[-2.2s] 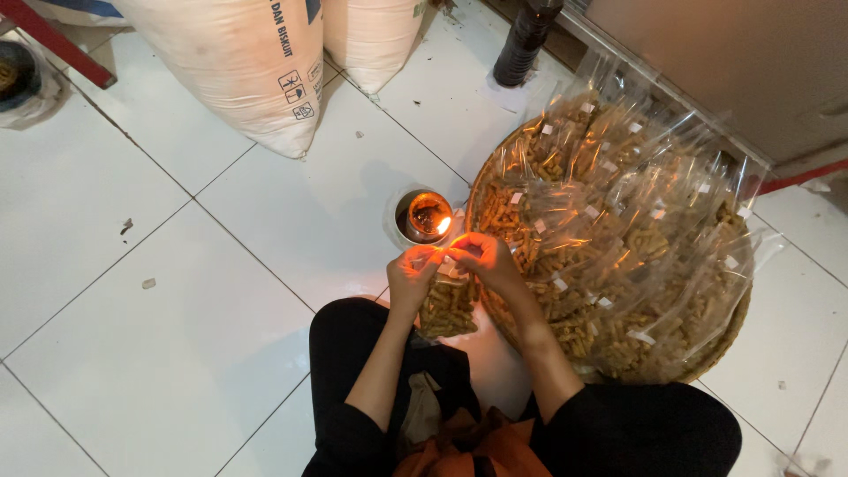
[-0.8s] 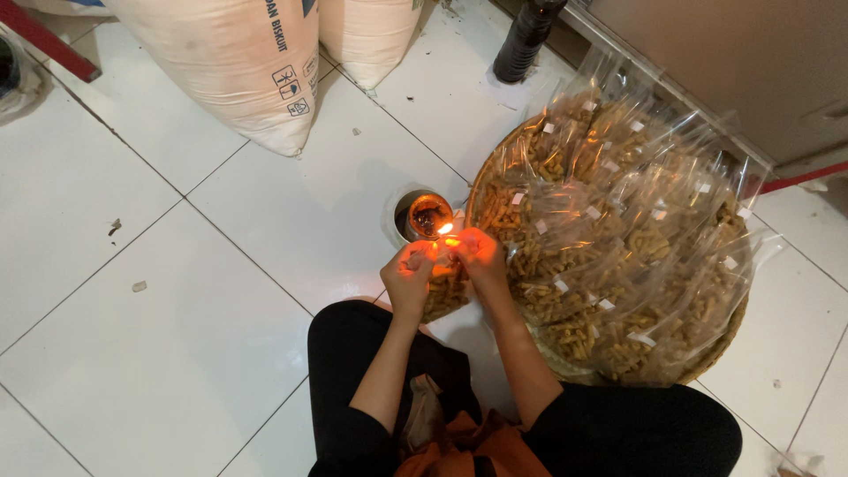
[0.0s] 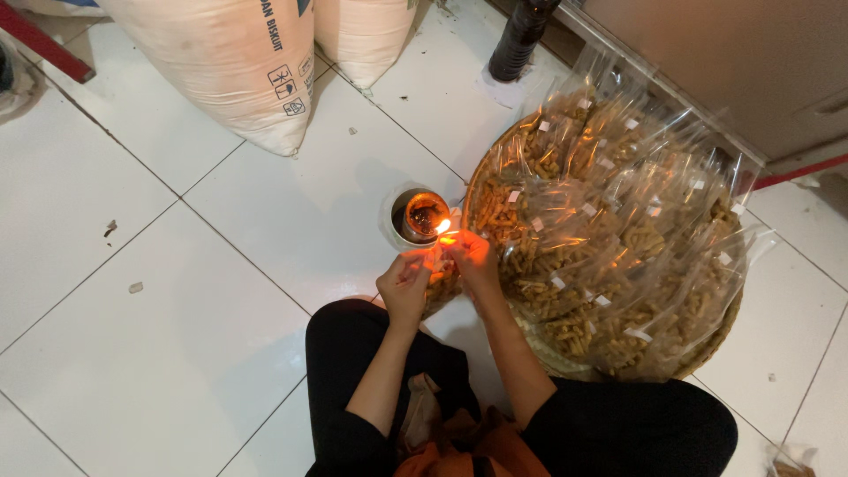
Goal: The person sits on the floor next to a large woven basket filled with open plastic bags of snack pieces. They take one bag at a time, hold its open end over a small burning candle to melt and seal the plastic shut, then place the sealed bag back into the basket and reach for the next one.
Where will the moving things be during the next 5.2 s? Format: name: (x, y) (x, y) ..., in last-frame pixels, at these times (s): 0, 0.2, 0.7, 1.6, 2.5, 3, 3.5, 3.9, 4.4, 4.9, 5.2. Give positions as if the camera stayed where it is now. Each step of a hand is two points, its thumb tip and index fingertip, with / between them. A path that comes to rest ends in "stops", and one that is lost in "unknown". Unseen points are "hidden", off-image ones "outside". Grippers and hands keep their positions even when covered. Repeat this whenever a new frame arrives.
clear plastic bag of snack sticks: (441, 282) (440, 282) (439, 285) (451, 286) (456, 290) (453, 274) stops
left hand: (427, 264)/(424, 255) (427, 267)/(424, 260) (424, 270)/(422, 263) (450, 273)/(443, 268) (443, 262)/(440, 258) (432, 249)/(431, 247) (429, 247)/(431, 246) stops
right hand: (449, 243)/(441, 243) (446, 243)/(438, 245) (446, 244)/(440, 253) (457, 272)/(458, 263) (471, 259)/(465, 259) (469, 242)/(464, 242) (468, 242)/(462, 240) (472, 243)/(467, 240) (477, 245)/(474, 244) (483, 249)/(481, 248) (487, 251)/(484, 251)

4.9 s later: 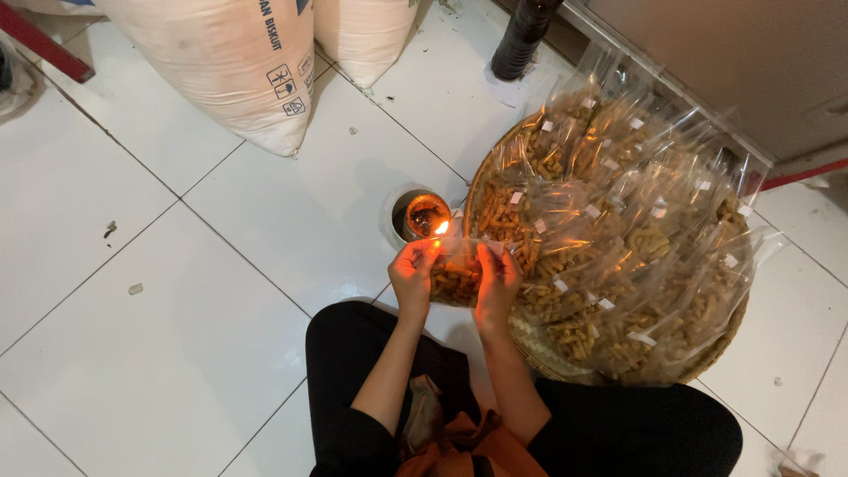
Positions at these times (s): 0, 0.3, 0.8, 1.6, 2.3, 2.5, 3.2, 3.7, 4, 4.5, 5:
clear plastic bag of snack sticks: (454, 276) (455, 277) (455, 278) (455, 279) (463, 274) (461, 270) (542, 306) hidden hidden hidden hidden
clear plastic bag of snack sticks: (547, 291) (547, 291) (547, 291) (547, 291) (547, 291) (547, 291) (551, 290) (555, 290) (547, 294) (525, 337) (525, 282)
left hand: (433, 245)/(436, 244) (434, 247)/(438, 243) (436, 247)/(436, 246) (435, 247)/(437, 245) (446, 255)/(448, 254) (454, 268)/(454, 260) (476, 273)/(473, 264) (565, 289)/(557, 261) (551, 286)/(558, 273) (506, 259)/(536, 264) (506, 318)/(503, 255)
right hand: (485, 249)/(483, 248) (489, 252)/(486, 251) (491, 257)/(489, 253) (492, 259)/(489, 256) (490, 267)/(520, 251) (457, 267)/(461, 253) (590, 315)/(594, 306) unknown

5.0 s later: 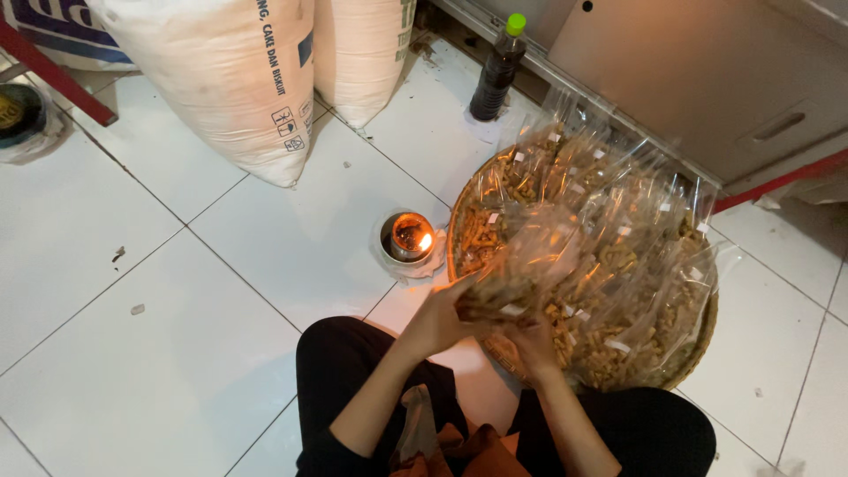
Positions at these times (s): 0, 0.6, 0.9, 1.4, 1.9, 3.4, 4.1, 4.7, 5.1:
clear plastic bag of snack sticks: (504, 294) (505, 333) (488, 297) (478, 296) (468, 302) (476, 307) (475, 301) (469, 306) (468, 303)
left hand: (488, 329)/(483, 271) (485, 335)/(493, 292) (474, 334)/(470, 288) (462, 318)/(455, 290) (467, 314)/(458, 294) (465, 306)/(464, 313) (444, 290)/(454, 277) (443, 296)/(455, 298) (455, 297)/(446, 277)
right hand: (497, 321)/(495, 306) (502, 315)/(508, 292) (492, 315)/(501, 289) (480, 312)/(484, 287) (478, 311)/(480, 292) (507, 286)/(493, 290) (542, 268)/(534, 264) (505, 291)/(501, 294) (498, 287)/(491, 288)

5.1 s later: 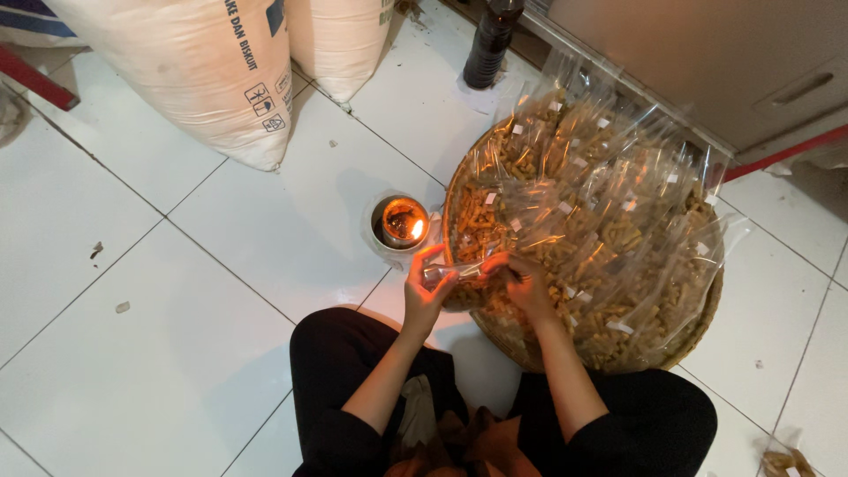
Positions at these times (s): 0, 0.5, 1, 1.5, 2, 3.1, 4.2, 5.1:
clear plastic bag of snack sticks: (465, 285) (462, 288) (445, 285) (433, 278) (434, 278) (435, 284) (431, 287) (444, 280)
left hand: (452, 278)/(442, 258) (452, 267)/(453, 265) (436, 257)/(437, 254) (415, 249)/(412, 243) (414, 249)/(413, 245) (417, 258)/(413, 257) (413, 270)/(413, 268) (440, 273)/(437, 270)
right hand: (496, 266)/(488, 268) (491, 265)/(479, 264) (448, 257)/(446, 256) (428, 242)/(431, 241) (430, 242)/(434, 243) (433, 242)/(428, 240) (427, 237)/(421, 246) (452, 267)/(455, 259)

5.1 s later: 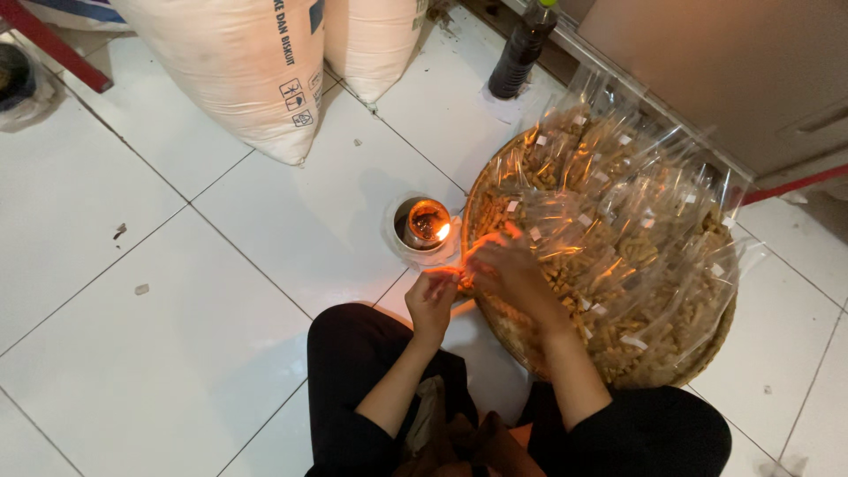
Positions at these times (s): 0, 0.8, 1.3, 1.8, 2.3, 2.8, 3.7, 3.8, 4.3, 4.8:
clear plastic bag of snack sticks: (460, 285) (457, 274) (455, 272) (457, 271) (459, 272) (461, 274) (462, 277) (462, 277) (470, 281) (483, 290)
left hand: (454, 277)/(451, 275) (437, 257)/(435, 259) (436, 253)/(435, 253) (436, 254)/(437, 253) (439, 254)/(437, 255) (439, 254)/(437, 252) (436, 254)/(438, 252) (437, 254)/(439, 252) (443, 257)/(445, 255) (466, 270)/(465, 268)
right hand: (470, 273)/(473, 265) (466, 247)/(462, 248) (468, 245)/(463, 246) (475, 247)/(471, 245) (482, 252)/(478, 249) (489, 255)/(484, 253) (495, 265)/(492, 261) (495, 265)/(492, 261) (501, 265)/(517, 256) (498, 266)/(499, 263)

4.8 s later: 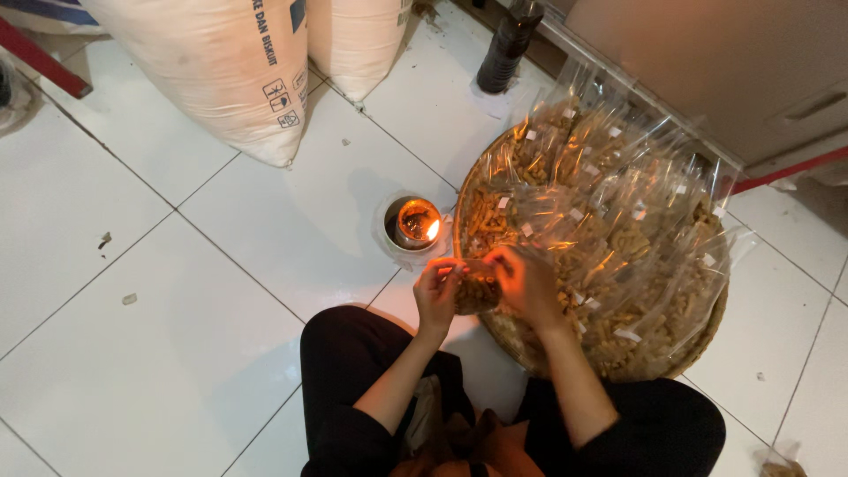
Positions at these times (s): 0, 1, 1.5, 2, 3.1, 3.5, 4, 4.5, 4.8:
clear plastic bag of snack sticks: (474, 288) (740, 453) stops
clear plastic bag of snack sticks: (551, 311) (545, 298) (514, 310) (532, 282) (462, 309) (456, 314) (470, 295) stops
left hand: (459, 267)/(458, 265) (524, 254)/(522, 250) (491, 279)/(493, 274) (519, 330)/(501, 235) (461, 315)/(456, 293) (447, 297)/(451, 288) (452, 286)/(461, 281) (447, 273)/(453, 267) (466, 276)/(467, 269)
right hand: (490, 262)/(491, 260) (809, 409)/(825, 413) (480, 335)/(540, 269) (505, 317)/(516, 296) (476, 301)/(474, 294) (488, 288)/(474, 286) (511, 274)/(497, 272) (514, 277)/(496, 272) (506, 277)/(492, 272)

